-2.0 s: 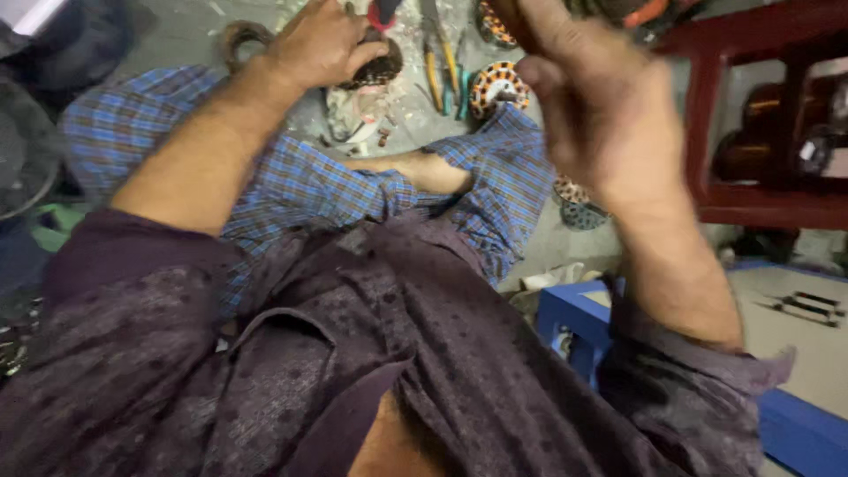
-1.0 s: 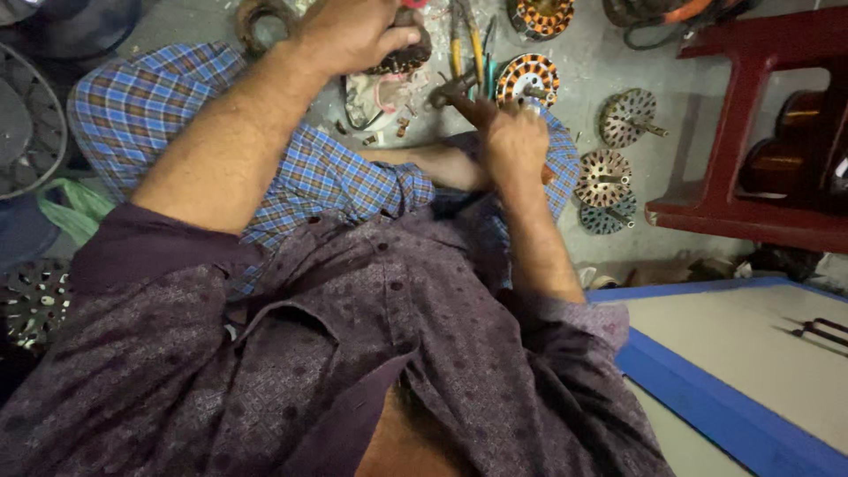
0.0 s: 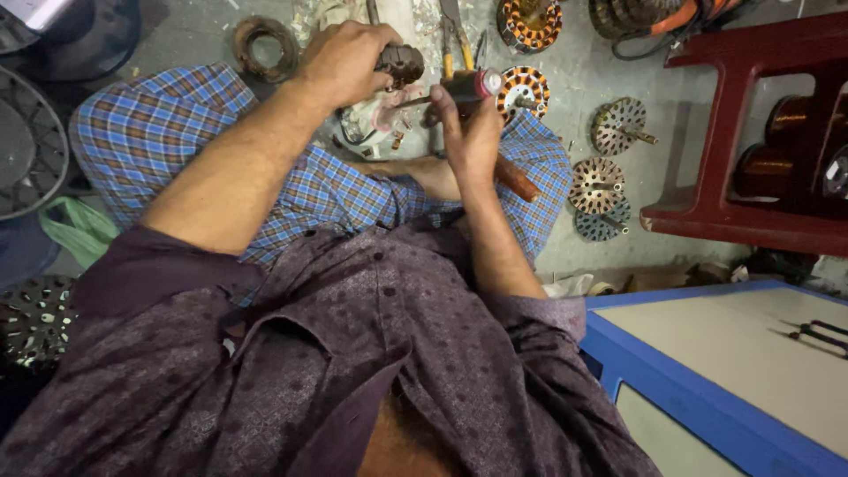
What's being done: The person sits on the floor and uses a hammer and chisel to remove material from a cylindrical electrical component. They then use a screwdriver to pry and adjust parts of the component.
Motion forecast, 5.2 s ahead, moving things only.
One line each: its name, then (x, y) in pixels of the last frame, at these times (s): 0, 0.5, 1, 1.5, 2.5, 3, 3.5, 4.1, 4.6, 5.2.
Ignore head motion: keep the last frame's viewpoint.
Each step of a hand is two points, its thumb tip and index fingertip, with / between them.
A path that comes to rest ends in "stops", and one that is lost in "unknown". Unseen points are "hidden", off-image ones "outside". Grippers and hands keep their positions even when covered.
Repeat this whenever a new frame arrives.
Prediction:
wooden-handled hammer: (504, 171) (504, 171) (504, 171) (504, 171) (471, 142) (512, 90) (518, 88) (539, 84) (628, 71) (480, 142)
red and green screwdriver: (444, 90) (466, 34) (448, 34) (444, 32) (401, 19) (401, 15) (402, 24) (400, 38) (402, 35) (408, 28)
left hand: (388, 83)/(394, 48) (388, 87)/(412, 52) (385, 84)/(405, 54) (384, 85)/(405, 53) (408, 59)/(394, 42) (407, 55)/(386, 41) (408, 63)/(383, 52) (405, 64)/(381, 52) (405, 67)/(375, 56) (411, 64)/(385, 49)
right hand: (439, 91)/(459, 79) (477, 18)/(504, 8) (453, 12)/outside (443, 19)/(480, 1) (476, 154)/(483, 139) (511, 135)/(530, 87) (615, 99)/(640, 56) (568, 115)/(584, 61) (623, 132)/(634, 83) (481, 144)/(463, 120)

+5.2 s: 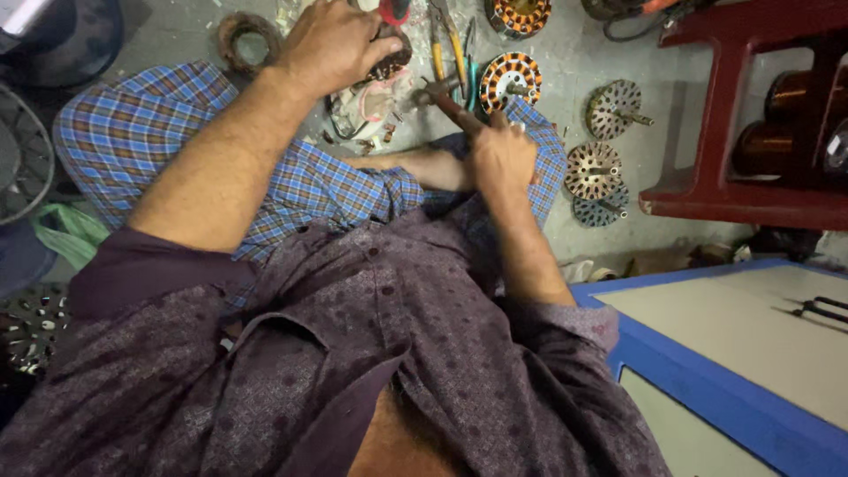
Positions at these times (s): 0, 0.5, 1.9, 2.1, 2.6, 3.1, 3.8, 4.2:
wooden-handled hammer: (470, 125) hidden (430, 113) (430, 113) (430, 113) (465, 127) hidden hidden
red and green screwdriver: (394, 11) (420, 10) (429, 5) (424, 3) (406, 4) outside stops
left hand: (399, 49)/(371, 34) (377, 71)/(382, 23) (371, 68)/(388, 34) (371, 68)/(388, 37) (403, 44)/(399, 12) (397, 40)/(385, 17) (396, 44)/(381, 21) (394, 47)/(378, 26)
right hand: (474, 129)/(455, 104) (397, 26)/outside (427, 8)/outside (419, 6)/outside (409, 32)/(429, 2) (482, 150)/(478, 123) (615, 94)/(629, 65) (690, 102)/(715, 44)

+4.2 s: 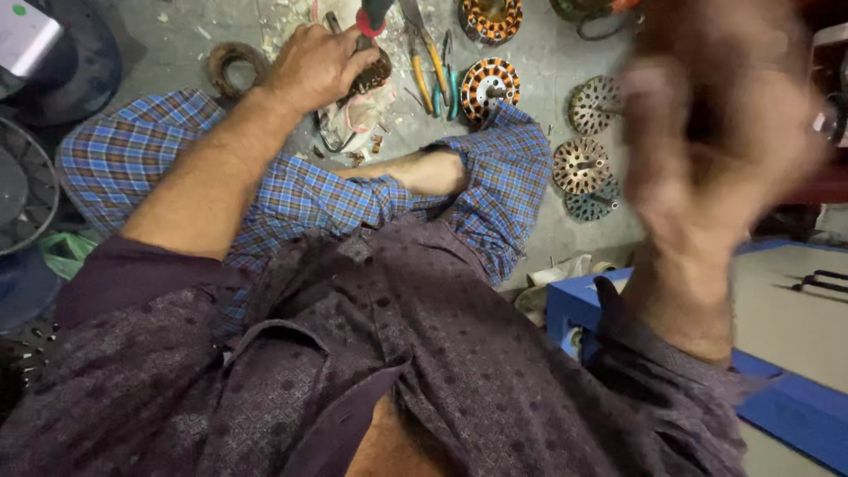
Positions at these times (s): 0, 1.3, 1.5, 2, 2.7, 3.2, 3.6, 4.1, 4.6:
wooden-handled hammer: hidden (470, 72) (459, 120) (421, 106) stops
red and green screwdriver: (371, 19) (375, 22) (367, 16) (397, 13) (421, 19) (404, 20) (399, 16) (434, 10) (419, 18)
left hand: (375, 60)/(359, 42) (378, 57)/(357, 43) (376, 56)/(359, 41) (363, 84)/(371, 45) (355, 83)/(357, 45) stops
right hand: (640, 81)/(655, 23) (501, 141)/(495, 98) (476, 143)/(465, 116) (374, 28)/outside (433, 7)/outside (405, 1)/outside outside outside outside

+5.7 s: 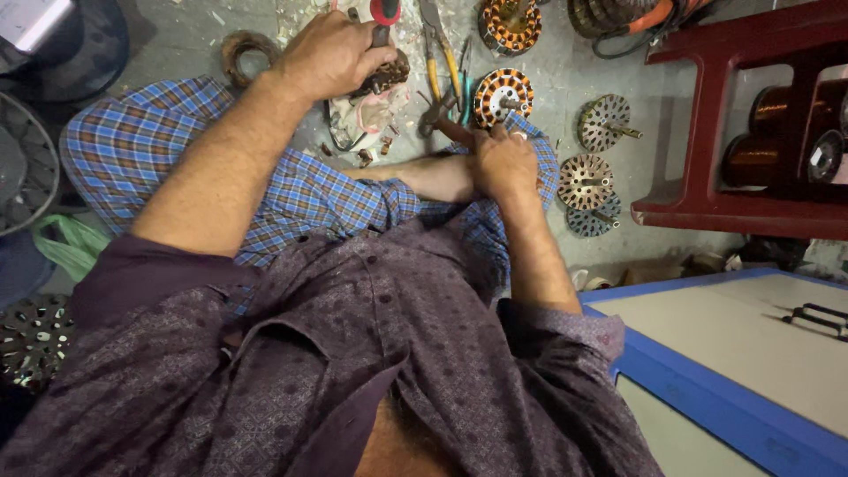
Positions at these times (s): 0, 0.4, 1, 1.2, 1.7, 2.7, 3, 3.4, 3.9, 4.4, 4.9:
wooden-handled hammer: (465, 136) (483, 122) (515, 74) (538, 41) (587, 32) hidden hidden (467, 129) (514, 157) stops
red and green screwdriver: (386, 11) (387, 14) (386, 18) (388, 22) (388, 18) (390, 22) (389, 23) (391, 23) (419, 18) (445, 44) (452, 23)
left hand: (394, 57)/(372, 43) (391, 58)/(370, 43) (393, 59)/(371, 46) (395, 59)/(366, 48) (390, 60)/(373, 47) (393, 64)/(368, 53) (393, 60)/(367, 52) (376, 84)/(373, 41) (373, 82)/(385, 36) (383, 87)/(390, 50) (376, 87)/(390, 41)
right hand: (478, 148)/(478, 135) (489, 145)/(496, 116) (631, 67)/(655, 12) (624, 87)/(632, 36) (653, 31)/outside (587, 91)/(604, 47) (637, 105)/(684, 48) (463, 130)/(460, 103) (405, 19)/(434, 2) (450, 41)/(485, 0) (465, 10)/outside

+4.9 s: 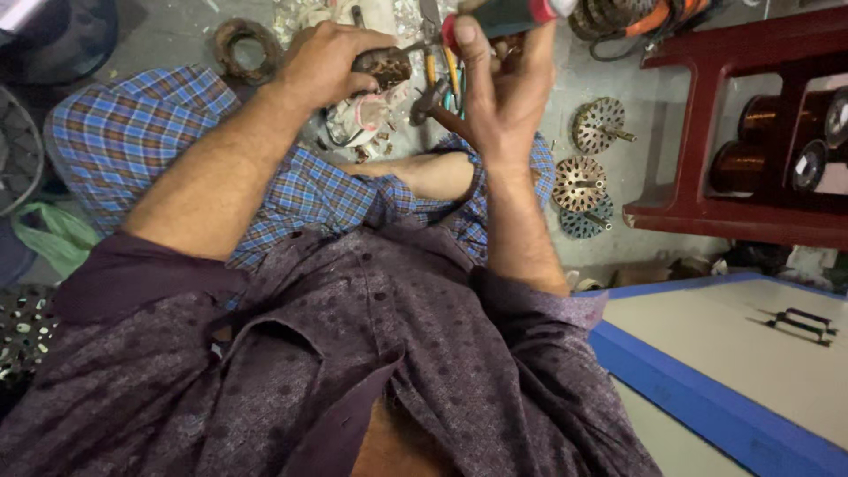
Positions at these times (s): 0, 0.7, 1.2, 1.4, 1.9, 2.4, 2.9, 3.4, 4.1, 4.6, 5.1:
wooden-handled hammer: (458, 127) (458, 127) (458, 127) (458, 127) (462, 130) (572, 54) (587, 64) (618, 85) (521, 59) (524, 62) (478, 135)
red and green screwdriver: (456, 30) (431, 28) (420, 15) (402, 13) (389, 20) (386, 27) (393, 29) (383, 29) (389, 32) (388, 38) (392, 25)
left hand: (373, 88)/(389, 42) (372, 93)/(392, 57) (401, 73)/(388, 49) (398, 65)/(382, 53) (396, 63)/(367, 53) (393, 65)/(370, 57) (398, 68)/(369, 54) (393, 68)/(371, 59) (395, 68)/(365, 59) (396, 72)/(369, 59) (368, 78)/(383, 50)
right hand: (469, 18)/outside (434, 14)/(468, 1) (397, 20)/outside (386, 29)/outside (474, 134)/(476, 131) (541, 97)/(574, 39) (540, 112)/(553, 60) (565, 89)/(581, 34) (536, 127)/(559, 69) (559, 130)/(581, 76) (487, 137)/(482, 116)

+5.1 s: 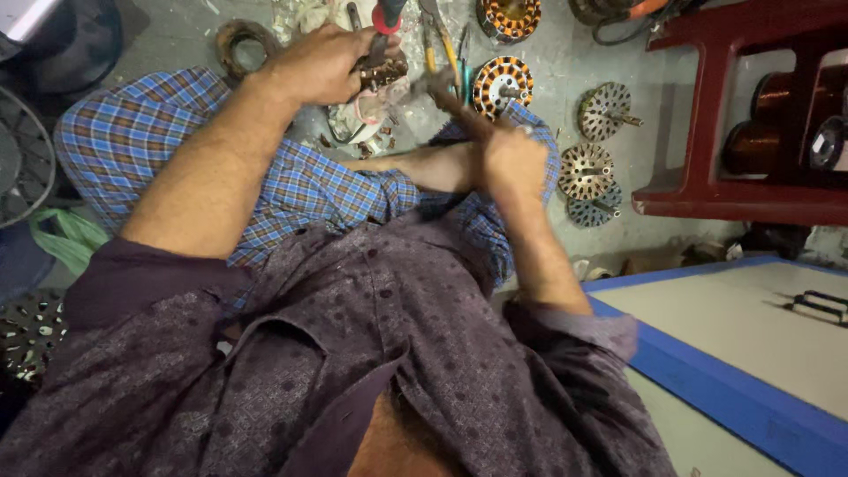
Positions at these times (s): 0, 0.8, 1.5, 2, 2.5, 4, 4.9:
wooden-handled hammer: (474, 125) (454, 134) stops
red and green screwdriver: (387, 19) (504, 52) (432, 90) (450, 48) (430, 23) (406, 16) (383, 11)
left hand: (365, 73)/(379, 44) (352, 75)/(383, 34) (371, 72)/(376, 45) (359, 80)/(381, 48) (364, 83)/(385, 57) (348, 76)/(384, 57) (387, 57)/(375, 32)
right hand: (486, 128)/(480, 106) (535, 46)/(535, 37) (428, 94)/(443, 83) (445, 56)/(469, 29) (422, 30)/(458, 1) (398, 17)/outside (447, 130)/(464, 124)

